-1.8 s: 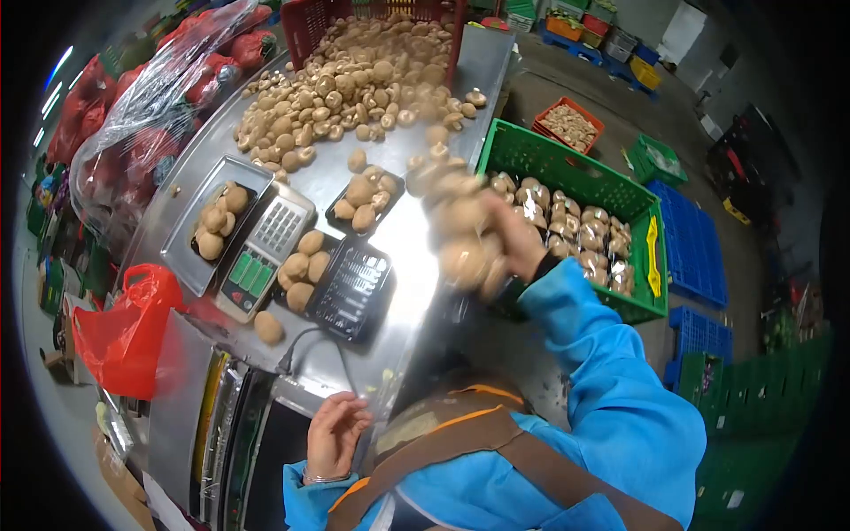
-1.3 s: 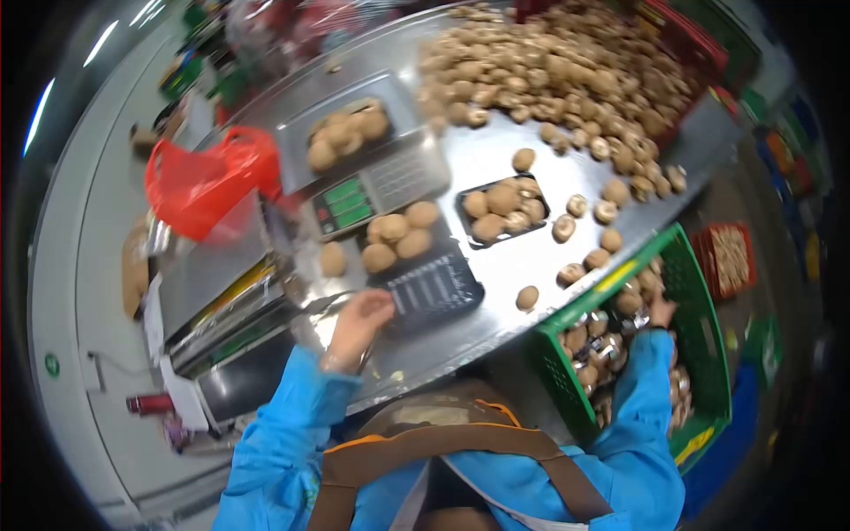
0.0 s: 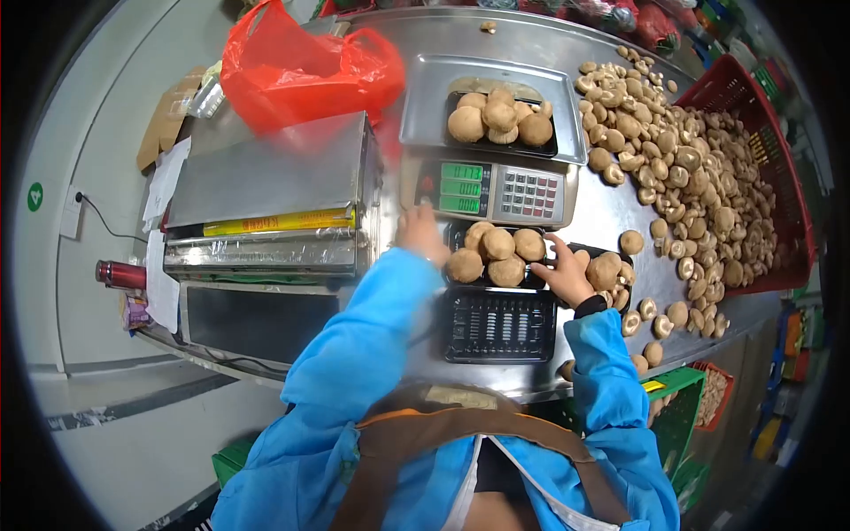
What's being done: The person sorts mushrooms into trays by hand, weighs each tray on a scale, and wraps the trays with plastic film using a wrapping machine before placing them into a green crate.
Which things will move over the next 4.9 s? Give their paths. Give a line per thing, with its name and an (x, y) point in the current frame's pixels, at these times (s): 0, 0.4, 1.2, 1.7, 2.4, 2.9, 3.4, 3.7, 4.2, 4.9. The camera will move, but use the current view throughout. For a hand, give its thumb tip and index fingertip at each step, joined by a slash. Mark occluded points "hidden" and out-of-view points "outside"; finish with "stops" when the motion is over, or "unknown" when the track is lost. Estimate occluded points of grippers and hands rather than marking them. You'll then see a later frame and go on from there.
black tray of five large mushrooms: (495, 255) (499, 256) (505, 247) (482, 197) (425, 99) (474, 128) (476, 131) (476, 131) (476, 130) (298, 195)
black tray of heaped mushrooms: (501, 121) (501, 121) (501, 121) (501, 121) (533, 140) (606, 221) (628, 220) (634, 218) (630, 211) (631, 210)
left hand: (433, 238)/(426, 205) (466, 277)/(449, 245) (467, 262)/(450, 230) (430, 231)/(442, 202) (397, 128)/(401, 114) (479, 180)/(436, 165) (482, 272)/(467, 251) (462, 196)/(440, 192) (457, 134)/(453, 132) (225, 214)/(253, 194)
right hand: (536, 268)/(545, 237) (527, 275)/(540, 236) (555, 259)/(556, 230) (581, 144)/(577, 136) (587, 161)/(578, 141) (650, 253)/(646, 226) (660, 263)/(659, 238) (661, 261)/(661, 239) (656, 255)/(656, 235) (650, 253)/(654, 233)

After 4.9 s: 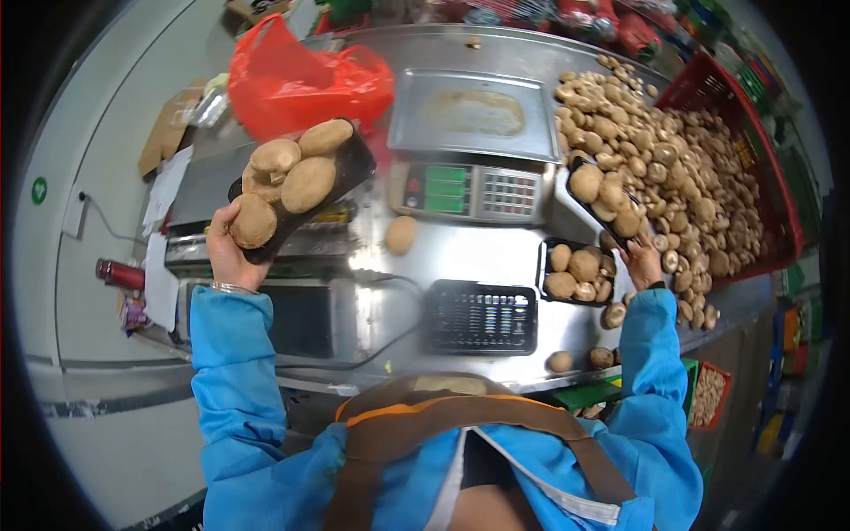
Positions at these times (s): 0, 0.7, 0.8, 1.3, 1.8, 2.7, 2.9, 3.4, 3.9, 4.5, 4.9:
film-wrapped tray of mushrooms: hidden hidden (640, 406) (644, 407) (637, 405) (703, 371) (612, 190) (525, 139) (520, 140) (648, 431) (634, 389)
black tray of five large mushrooms: (297, 183) (229, 202) (226, 201) (241, 194) (285, 226) (253, 308) (255, 315) (270, 342) (281, 340) (352, 287) (365, 319)
black tray of heaped mushrooms: (607, 203) (476, 232) (481, 238) (476, 251) stops
left hand: (232, 199)/(257, 185) (190, 208)/(219, 191) (186, 202)/(215, 191) (186, 208)/(195, 193) (214, 231)/(241, 214) (202, 329)/(218, 314) (203, 338)/(218, 320) (222, 370)/(234, 351) (226, 371)/(238, 343) (274, 290)/(308, 274) (293, 313)/(314, 307)
right hand: (630, 243)/(633, 225) (520, 262)/(522, 240) (521, 259)/(525, 230) (669, 381)/(669, 382) (634, 404)/(634, 401) (688, 395)/(690, 387) (630, 221)/(627, 211) (600, 181)/(591, 187) (546, 151)/(542, 144) (629, 452)/(642, 447) (622, 410)/(629, 410)

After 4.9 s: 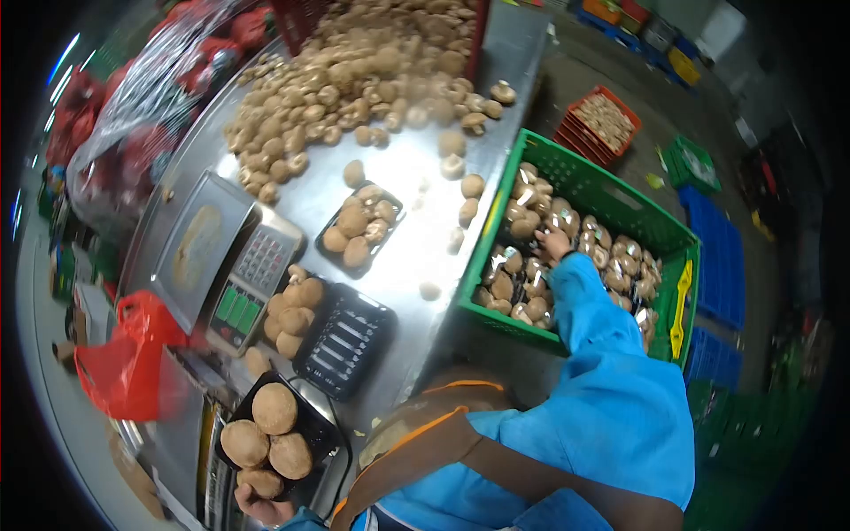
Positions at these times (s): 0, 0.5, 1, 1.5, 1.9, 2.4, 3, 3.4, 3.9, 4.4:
black tray of five large mushrooms: (274, 441) (178, 464) (177, 447) (171, 460) (171, 460) (173, 454) (260, 510) (254, 511) outside outside
left hand: (240, 483)/(245, 468) (176, 496)/(177, 478) (173, 467)/(176, 458) (204, 510)/(197, 498) (143, 526)/(142, 515) (160, 445)/(173, 448) (238, 504)/(257, 514) (246, 521)/(258, 526) outside outside
right hand: (536, 229)/(542, 220) (167, 403)/(177, 394) (174, 422)/(181, 414) (217, 428)/(213, 435) (102, 422)/(111, 426) (165, 406)/(175, 406) (255, 471)/(269, 463) (254, 454)/(265, 462) (252, 505)/(256, 514) outside

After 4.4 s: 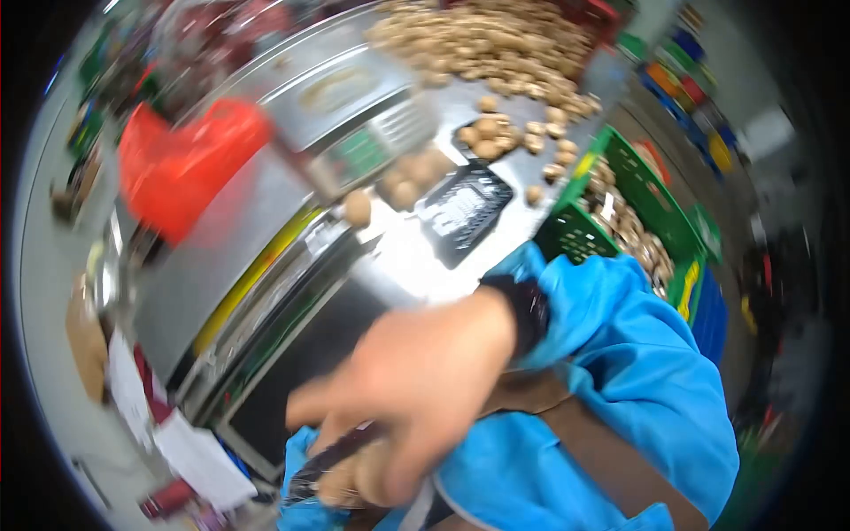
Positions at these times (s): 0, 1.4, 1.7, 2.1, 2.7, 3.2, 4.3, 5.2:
black tray of mixed smaller mushrooms: (489, 137) (495, 132) (488, 114) (253, 195) (192, 275) (192, 275) (294, 365) (318, 372)
left hand: (396, 396)/(433, 374) (498, 139)/(460, 130) (483, 134)/(450, 111) (241, 239)/(208, 202) (187, 373)/(186, 353) (93, 368)/(103, 346) (249, 356)/(262, 387) (264, 386)/(269, 389)
right hand: (390, 444)/(322, 404) (511, 124)/(501, 110) (511, 109)/(498, 93) (292, 162)/(274, 146) (314, 224)/(293, 239) (201, 124)/(199, 138) (299, 306)/(339, 307) (331, 318)/(322, 330)

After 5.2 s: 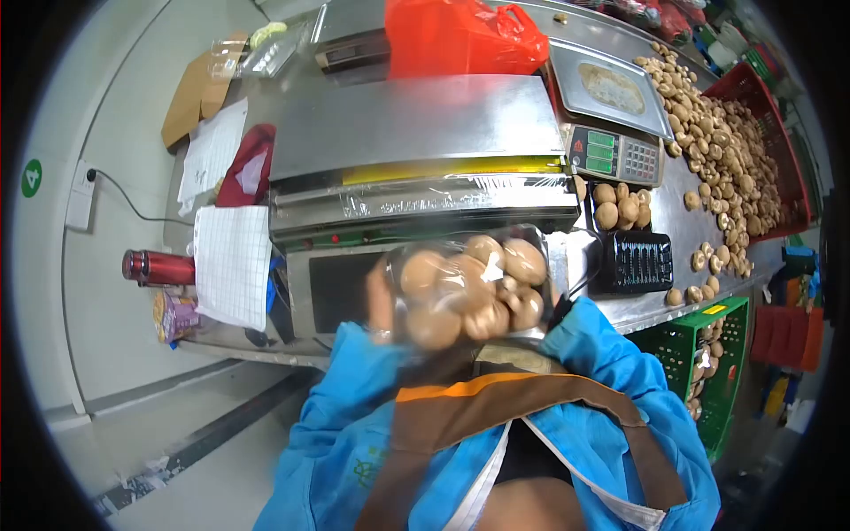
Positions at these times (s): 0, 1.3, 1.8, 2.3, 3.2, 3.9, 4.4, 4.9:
black tray of heaped mushrooms: (622, 207) (622, 207) (622, 207) (615, 207) (552, 115) (436, 118) stops
black tray of mixed smaller mushrooms: (469, 292) (727, 351) (690, 394) hidden hidden hidden hidden hidden
left hand: (403, 261)/(399, 267) (688, 341)/(686, 340) (695, 318)/(693, 318) (601, 206)/(576, 173) (522, 121)/(495, 81) (343, 189)/(366, 178) (269, 27)/(298, 19) (386, 91)/(388, 115)
right hand: (513, 259)/(494, 260) (734, 361)/(725, 350) (697, 405)/(695, 411) (690, 231)/(687, 206) (598, 118)/(590, 87) (548, 186)/(533, 183) (557, 3)/(541, 1) (488, 80)/(482, 111)

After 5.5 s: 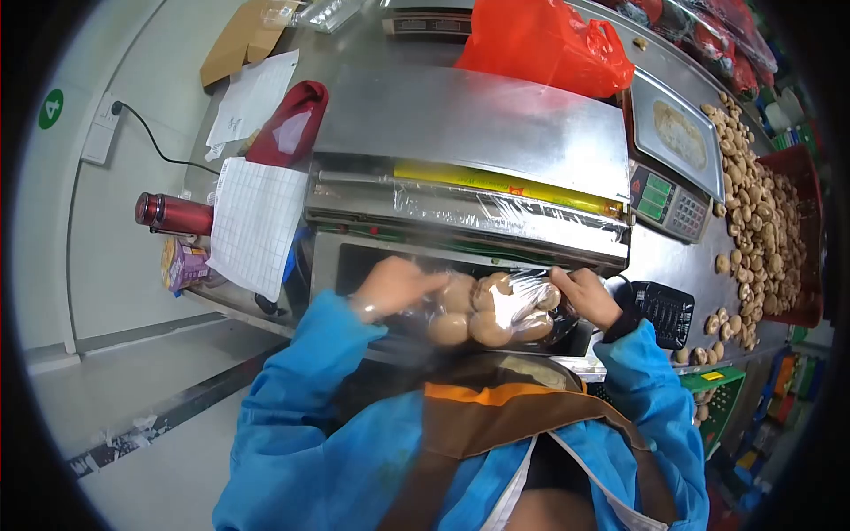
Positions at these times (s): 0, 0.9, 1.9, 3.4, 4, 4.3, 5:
black tray of heaped mushrooms: (494, 309) (510, 371) (696, 448) hidden hidden hidden hidden
empty black plastic tray: (659, 313) (659, 313) (659, 313) (653, 338) (662, 341) (663, 341) (653, 342)
left hand: (443, 281)/(422, 298) (496, 376)/(492, 345) (662, 407)/(660, 406) (658, 318)/(653, 318) (662, 323)/(659, 323) (663, 317)/(660, 318) (655, 323)/(655, 321)
right hand: (551, 270)/(558, 301) (567, 339)/(551, 349) (705, 460)/(707, 452) (666, 324)/(668, 314) (680, 332)/(683, 320) (681, 333)/(684, 321) (667, 327)/(673, 313)

